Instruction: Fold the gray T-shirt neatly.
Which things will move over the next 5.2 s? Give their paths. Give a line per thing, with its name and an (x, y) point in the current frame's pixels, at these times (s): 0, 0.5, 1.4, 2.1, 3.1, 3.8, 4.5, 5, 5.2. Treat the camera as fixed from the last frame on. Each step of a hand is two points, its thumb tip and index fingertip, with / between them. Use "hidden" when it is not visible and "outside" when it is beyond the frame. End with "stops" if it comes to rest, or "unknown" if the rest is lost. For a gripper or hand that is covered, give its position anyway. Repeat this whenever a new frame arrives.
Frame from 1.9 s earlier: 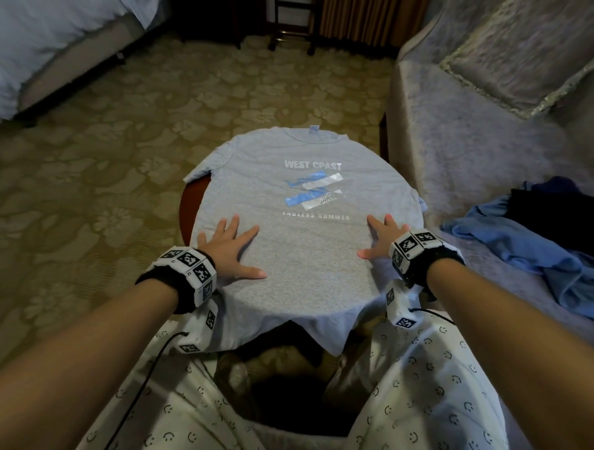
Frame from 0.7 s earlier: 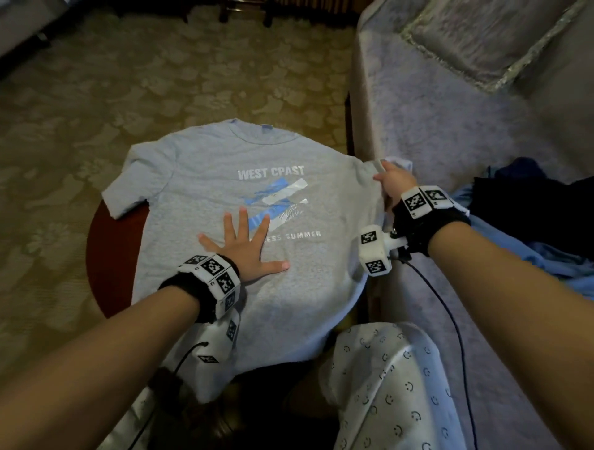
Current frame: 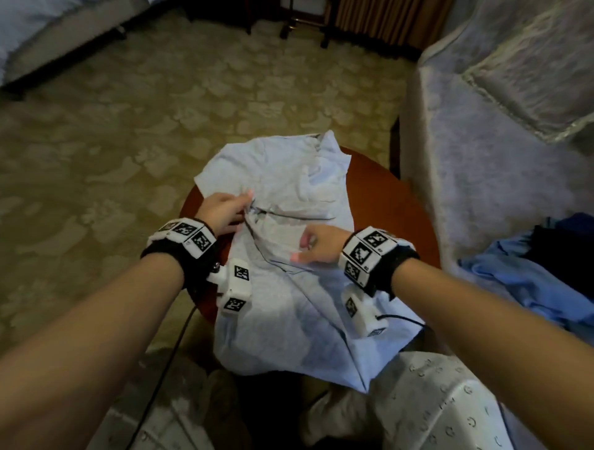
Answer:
gray T-shirt: (297, 255) (294, 252) (297, 266) (297, 265) (289, 258) (297, 246) (292, 252) (299, 261) (306, 268)
left hand: (253, 190)/(249, 202) (269, 230)/(260, 209) (266, 250)/(267, 218) (255, 274)/(234, 250) (272, 206)/(264, 184) (301, 189)/(291, 189) (193, 172)/(171, 156) (247, 214)/(236, 195) (222, 195)/(220, 183)
right hand: (289, 258)/(303, 248) (325, 271)/(337, 280) (320, 322)/(332, 332) (300, 431)/(309, 440) (329, 207)/(335, 220) (326, 181)/(326, 183) (263, 162)/(270, 167) (291, 230)/(299, 197) (303, 221)/(313, 207)

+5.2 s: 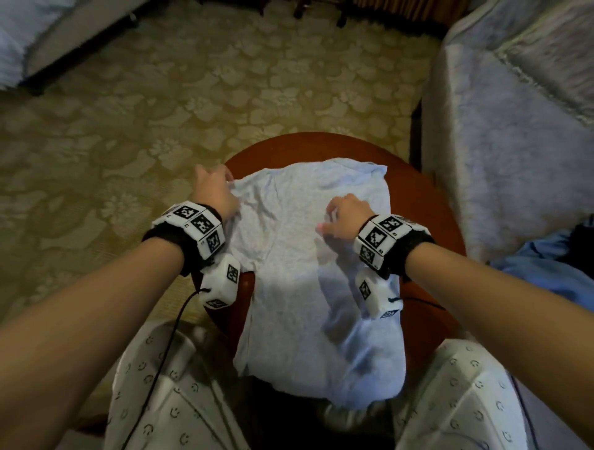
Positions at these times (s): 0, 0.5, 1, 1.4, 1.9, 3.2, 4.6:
gray T-shirt: (320, 274) (318, 274) (321, 273) (320, 269) (314, 270) (319, 258) (331, 258)
left hand: (233, 197)/(231, 184) (226, 203)/(223, 200) (235, 191)/(234, 191) (236, 183)/(239, 186) (226, 182)/(218, 185) (307, 198)/(294, 162) (311, 228)/(307, 189)
right hand: (317, 224)/(328, 208) (339, 180)/(343, 168) (351, 160)/(347, 161) (374, 143)/(375, 142) (345, 161)/(355, 146) (332, 196)/(349, 160) (340, 239)/(340, 190)

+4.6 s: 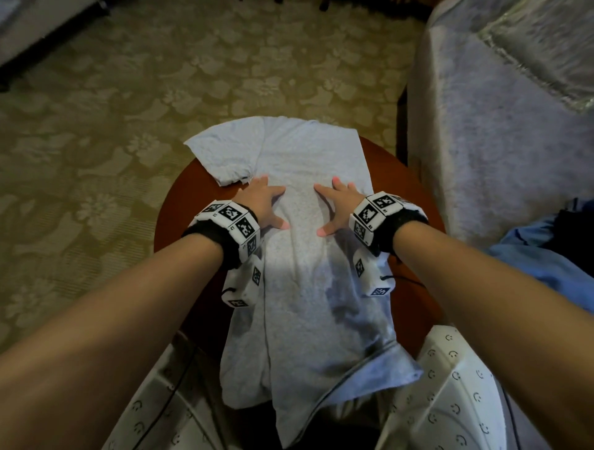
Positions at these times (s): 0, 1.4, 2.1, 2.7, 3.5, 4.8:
gray T-shirt: (311, 255) (332, 283) (323, 288) (318, 285) (284, 285) (286, 269)
left hand: (288, 225)/(283, 183) (338, 312)/(333, 288) (299, 349)/(285, 349) (294, 337)/(291, 322) (203, 318)/(200, 326) (241, 259)/(221, 269)
right hand: (319, 235)/(318, 184) (452, 335)/(460, 344) (358, 374)/(351, 334) (340, 331)/(342, 292) (330, 329)/(355, 334) (287, 319)/(299, 251)

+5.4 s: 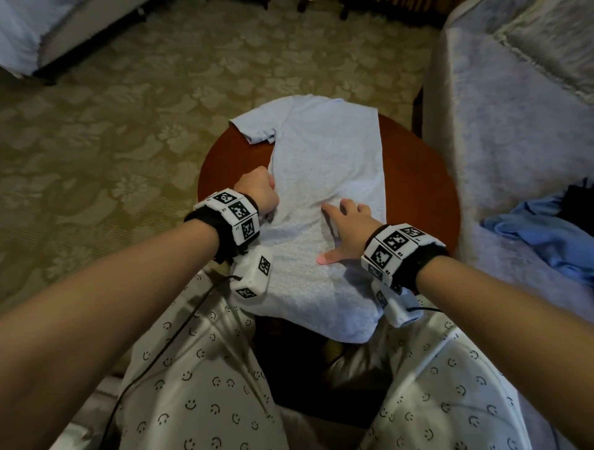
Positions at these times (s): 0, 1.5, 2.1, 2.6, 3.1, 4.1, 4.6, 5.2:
gray T-shirt: (320, 213) (348, 227) (345, 219) (345, 216) (348, 222) (348, 218) (346, 223) (334, 222)
left hand: (273, 195)/(272, 186) (318, 292)/(317, 260) (303, 187)/(288, 175) (293, 179)/(281, 182) (257, 152)/(240, 141) (266, 135)/(263, 136) (307, 158)/(307, 142) (283, 155)/(266, 131)
right hand: (317, 262)/(326, 207) (356, 306)/(357, 254) (344, 210)/(359, 199) (336, 187)/(346, 175) (334, 127)/(343, 117) (377, 87)/(376, 96) (337, 144)/(345, 135) (330, 151)/(352, 125)

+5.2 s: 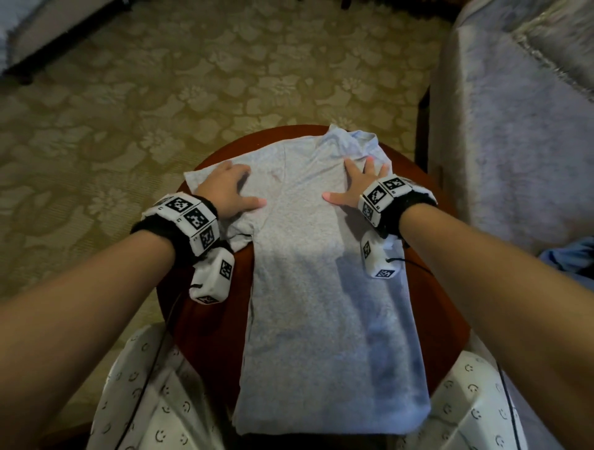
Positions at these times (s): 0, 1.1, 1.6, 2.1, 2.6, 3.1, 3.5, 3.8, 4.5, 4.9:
gray T-shirt: (325, 278) (332, 282) (331, 283) (331, 282) (330, 284) (329, 282) (331, 284) (326, 260) (328, 292) (330, 341)
left hand: (264, 200)/(245, 167) (322, 170)/(295, 117) (311, 215)/(307, 183) (263, 200)/(259, 187) (259, 196)/(253, 174) (280, 183)/(257, 161) (277, 176)/(272, 171) (263, 140)/(260, 127) (250, 210)/(252, 207) (255, 272)/(250, 273)
right hand: (321, 194)/(348, 159) (339, 207)/(351, 192) (334, 203)/(340, 194) (300, 191)/(306, 202) (286, 195)/(298, 188) (362, 177)/(392, 169) (368, 168)/(375, 169) (390, 129)/(398, 118) (427, 196)/(423, 182) (429, 264)/(431, 263)

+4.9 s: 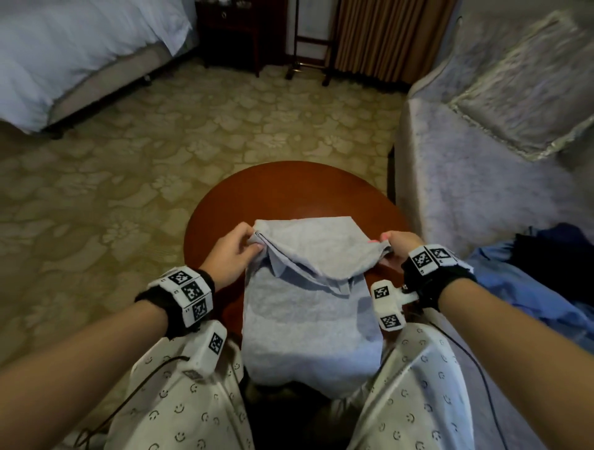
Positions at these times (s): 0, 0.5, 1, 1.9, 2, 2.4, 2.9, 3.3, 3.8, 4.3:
gray T-shirt: (313, 297) (306, 302) (303, 306) (305, 286) (306, 283) (306, 282) (305, 266) (300, 256) (302, 278) (302, 280)
left hand: (260, 241)/(256, 242) (243, 265)/(250, 267) (279, 251)/(283, 244) (291, 242)/(297, 207) (293, 235)/(299, 202) (285, 192)/(286, 175) (276, 177)/(272, 165) (263, 177)/(265, 167) (257, 243)/(265, 233) (277, 230)/(271, 227)
right hand: (382, 246)/(381, 241) (368, 270)/(363, 272) (316, 261)/(318, 246) (320, 244)/(319, 206) (321, 237)/(320, 200) (330, 190)/(331, 176) (341, 160)/(347, 154) (349, 172)/(350, 169) (355, 242)/(350, 240) (329, 233)/(336, 234)

